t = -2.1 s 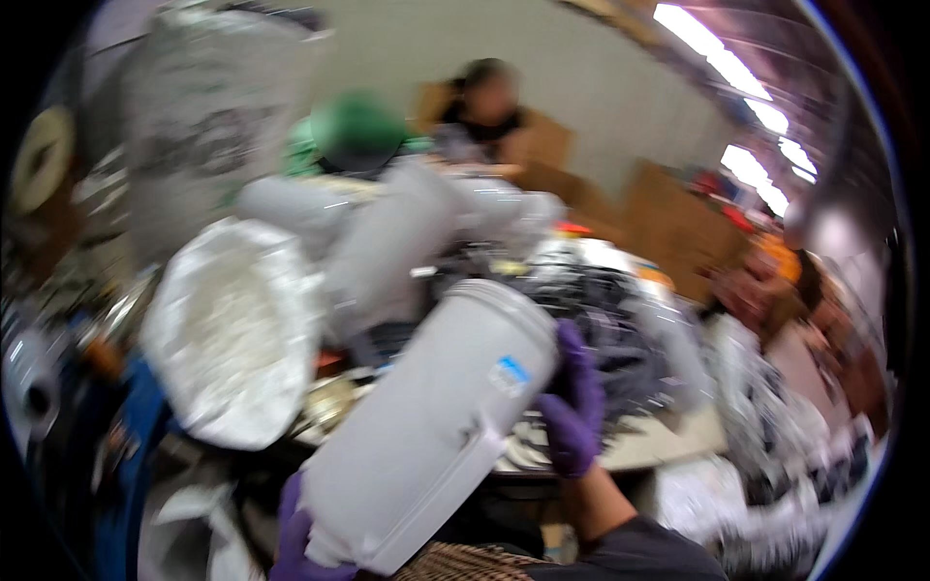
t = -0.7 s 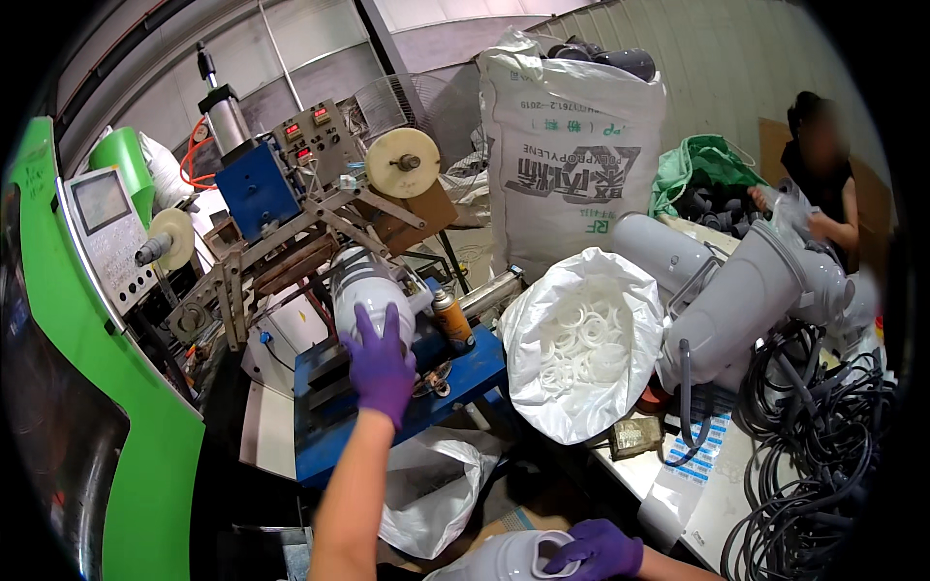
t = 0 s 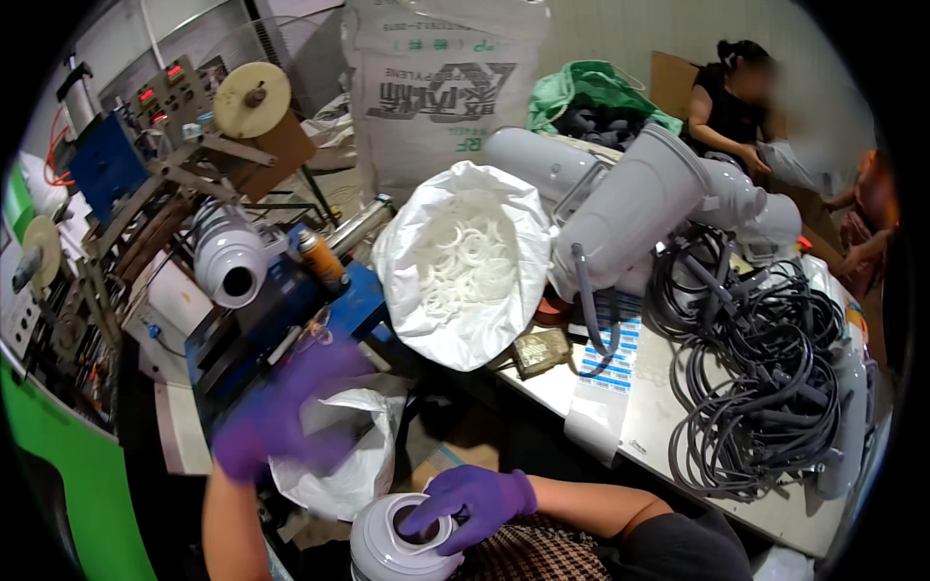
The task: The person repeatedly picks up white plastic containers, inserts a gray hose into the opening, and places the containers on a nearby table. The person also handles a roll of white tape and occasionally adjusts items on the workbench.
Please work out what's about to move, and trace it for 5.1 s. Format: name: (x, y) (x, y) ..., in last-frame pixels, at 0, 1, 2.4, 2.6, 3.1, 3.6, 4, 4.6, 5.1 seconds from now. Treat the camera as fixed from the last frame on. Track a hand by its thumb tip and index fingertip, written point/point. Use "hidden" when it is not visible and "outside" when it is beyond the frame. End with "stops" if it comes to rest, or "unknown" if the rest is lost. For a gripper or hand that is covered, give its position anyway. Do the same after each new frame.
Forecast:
white plastic thermos shell: (404, 542) (413, 509) (370, 533) (377, 527) (384, 528) (374, 535) (362, 542) (411, 384) (549, 129)
gray curved plastic handle: hidden (685, 421) outside (283, 327) (315, 339) (284, 368) (505, 548) (396, 387) hidden
left hand: (340, 445)/(338, 359) (315, 423)/(336, 416) (296, 466)/(324, 415) (296, 454)/(308, 411) (275, 464)/(273, 418) (298, 482)/(310, 492) (399, 556)/(408, 533) (326, 566)/(342, 558) outside
right hand: (438, 542)/(419, 526) (709, 398)/(704, 389) (372, 550)/(358, 544) (354, 395)/(346, 384) (398, 394)/(358, 397) (402, 357)/(347, 404) (343, 410)/(305, 426) (542, 251)/(499, 247) (557, 132)/(551, 118)

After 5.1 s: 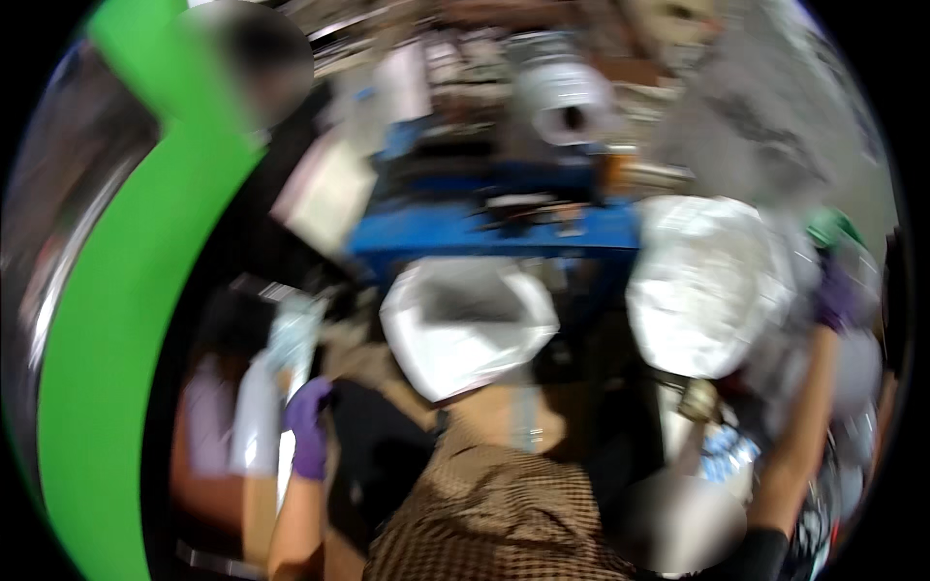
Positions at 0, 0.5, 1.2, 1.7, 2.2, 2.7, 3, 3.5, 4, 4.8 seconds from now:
white plastic thermos shell: (846, 276) (846, 284) (846, 295) stops
white plastic thermos shell: (257, 417) (258, 406) (576, 406) (589, 462) (584, 448) (651, 447) (723, 398) (760, 377) (696, 427) (559, 395)
small white plastic ring: hidden hidden hidden hidden hidden hidden hidden (722, 283) (702, 342) (535, 427)
left hand: (329, 386)/(339, 381) (254, 433)/(269, 427) (416, 448)/(403, 397) (544, 507)/(574, 444) (592, 505)/(615, 466) (574, 441)/(575, 406) (494, 364)/(462, 310) (492, 406)/(469, 356) (511, 430)/(497, 380) (546, 431)/(554, 384)
right hand: (846, 283)/(850, 268) (707, 369)/(700, 352) (645, 437)/(672, 358) (559, 538)/(598, 456) (559, 525)/(570, 498) (537, 484)/(543, 446) (654, 361)/(663, 338) (708, 300)/(706, 294) (691, 348)/(694, 332) (543, 459)/(534, 435)

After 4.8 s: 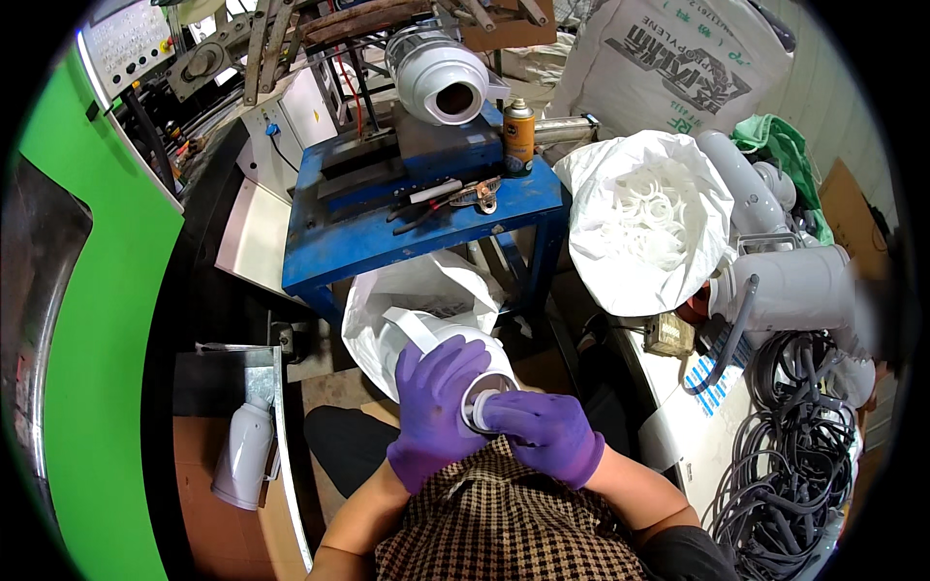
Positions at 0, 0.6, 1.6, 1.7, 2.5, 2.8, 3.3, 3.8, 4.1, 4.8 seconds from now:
white plastic thermos shell: (453, 366) (447, 365) (507, 360) (511, 362) (499, 364) (521, 361) (680, 341) (630, 349) stops
white thermos shell with gray carry handle: (785, 289) (785, 289) (785, 289) (785, 289) (785, 289) (785, 289) (795, 261) stops
small blue and white sticker: hidden hidden hidden hidden hidden hidden hidden (693, 380) (685, 397) (651, 281)
left hand: (499, 409)/(488, 362) (506, 415)/(509, 373) (515, 425)/(515, 392) (516, 428)/(517, 393) (508, 432)/(508, 398) (498, 476)/(498, 457) (552, 448)/(592, 459) (542, 469)/(562, 472) (546, 465)/(565, 471) (542, 461)/(582, 476)
right hand: (505, 436)/(486, 416) (502, 428)/(495, 422) (500, 443)/(496, 433) (502, 446)/(500, 435) (494, 461)/(490, 444) (605, 442)/(605, 421) (769, 323)/(778, 309) (683, 390)/(691, 381) (675, 404)/(684, 396) (654, 277)/(654, 285)

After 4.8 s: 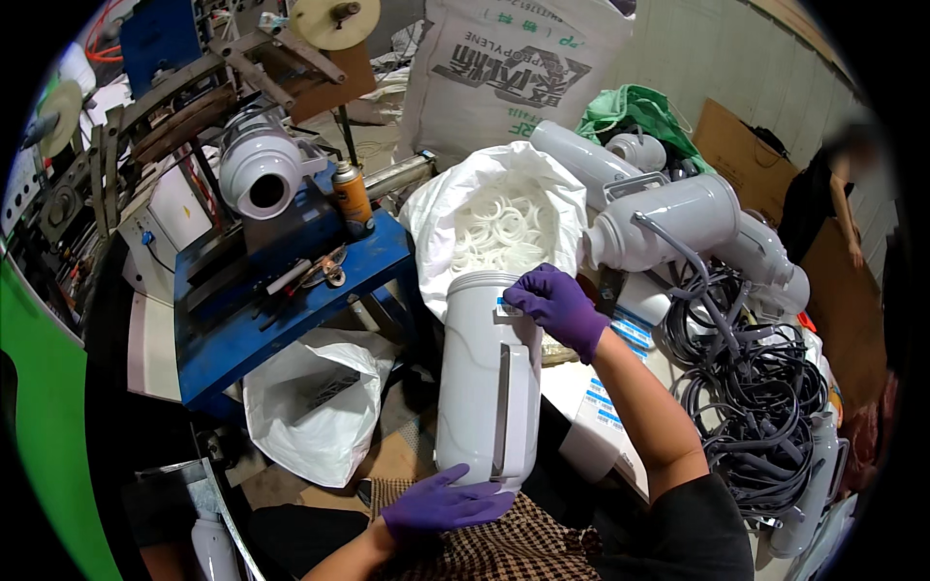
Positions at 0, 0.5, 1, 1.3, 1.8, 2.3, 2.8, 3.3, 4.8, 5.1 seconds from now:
white plastic thermos shell: (262, 166) (262, 166) (255, 163) (327, 275) (412, 493) (387, 494) (309, 444) (365, 455) (430, 467) (443, 460)
white plastic thermos shell: (490, 385) (468, 387) (232, 426) (151, 389) (261, 148) (303, 152) stops
gray curved plastic handle: hidden hidden hidden hidden hidden hidden hidden (728, 407) (378, 245) (423, 261)
left hand: (467, 502)/(509, 505) (454, 511)/(462, 481) (257, 544)/(243, 508) (207, 504)/(162, 468) (295, 209)/(303, 177) (366, 436)/(409, 385) (232, 396)/(241, 364) (305, 359)/(328, 353) (377, 354)/(398, 345) (370, 338)/(365, 306)
right hand: (509, 300)/(513, 306) (504, 287)/(516, 266) (291, 249)/(284, 202) (387, 379)/(410, 335) (458, 500)/(472, 478) (435, 463)/(422, 442) (515, 340)/(521, 334) (729, 399)/(729, 391) (456, 318)/(451, 334) (470, 334)/(440, 326)

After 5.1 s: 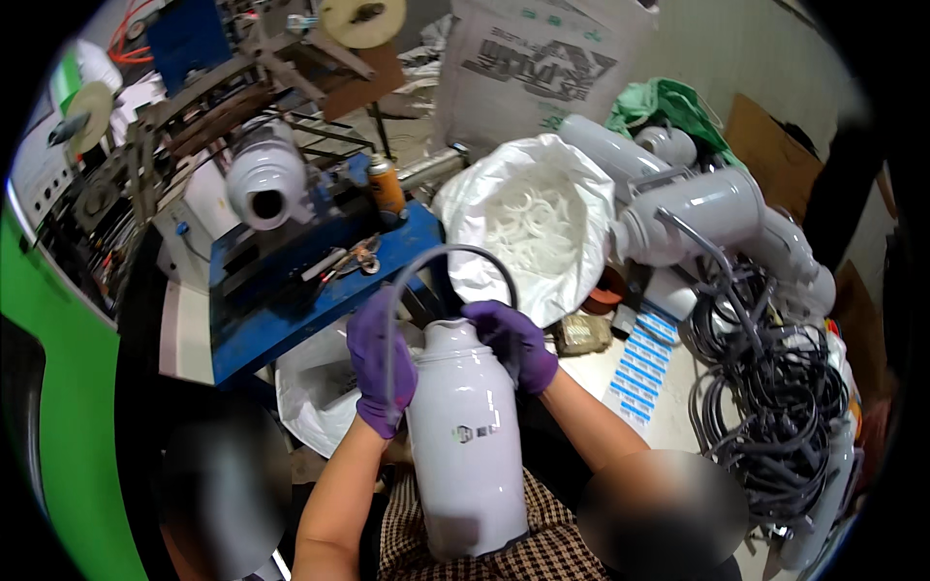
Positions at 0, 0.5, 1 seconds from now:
gray curved plastic handle: (453, 248) (450, 250) (573, 493)
left hand: (400, 322)/(396, 291) (398, 331)/(425, 314) (455, 484)/(451, 477)
right hand: (497, 321)/(469, 312) (538, 303)/(488, 319) (458, 359)/(436, 317)

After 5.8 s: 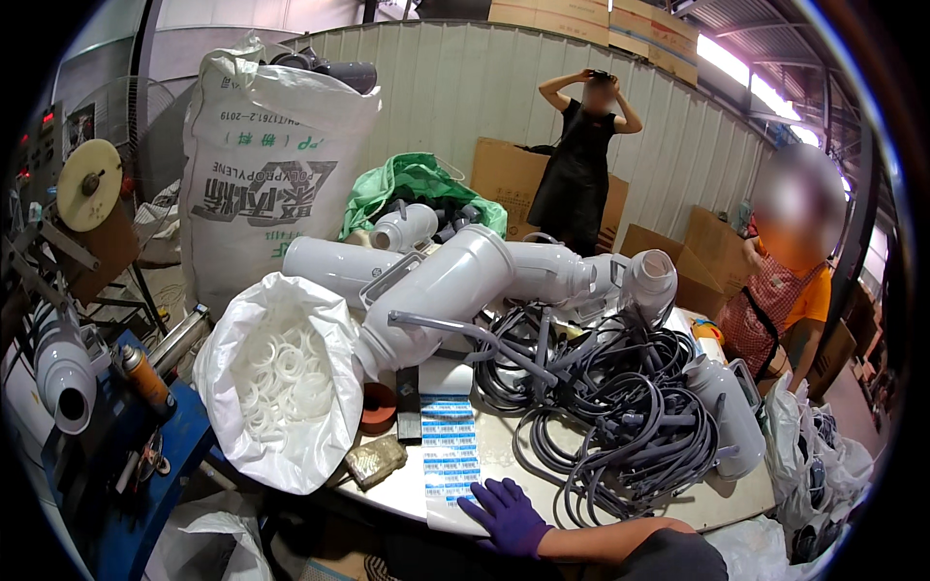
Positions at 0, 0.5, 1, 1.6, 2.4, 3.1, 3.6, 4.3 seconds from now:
right hand: (478, 542)/(463, 501) (488, 531)/(468, 496) outside outside/(290, 571) outside outside outside outside

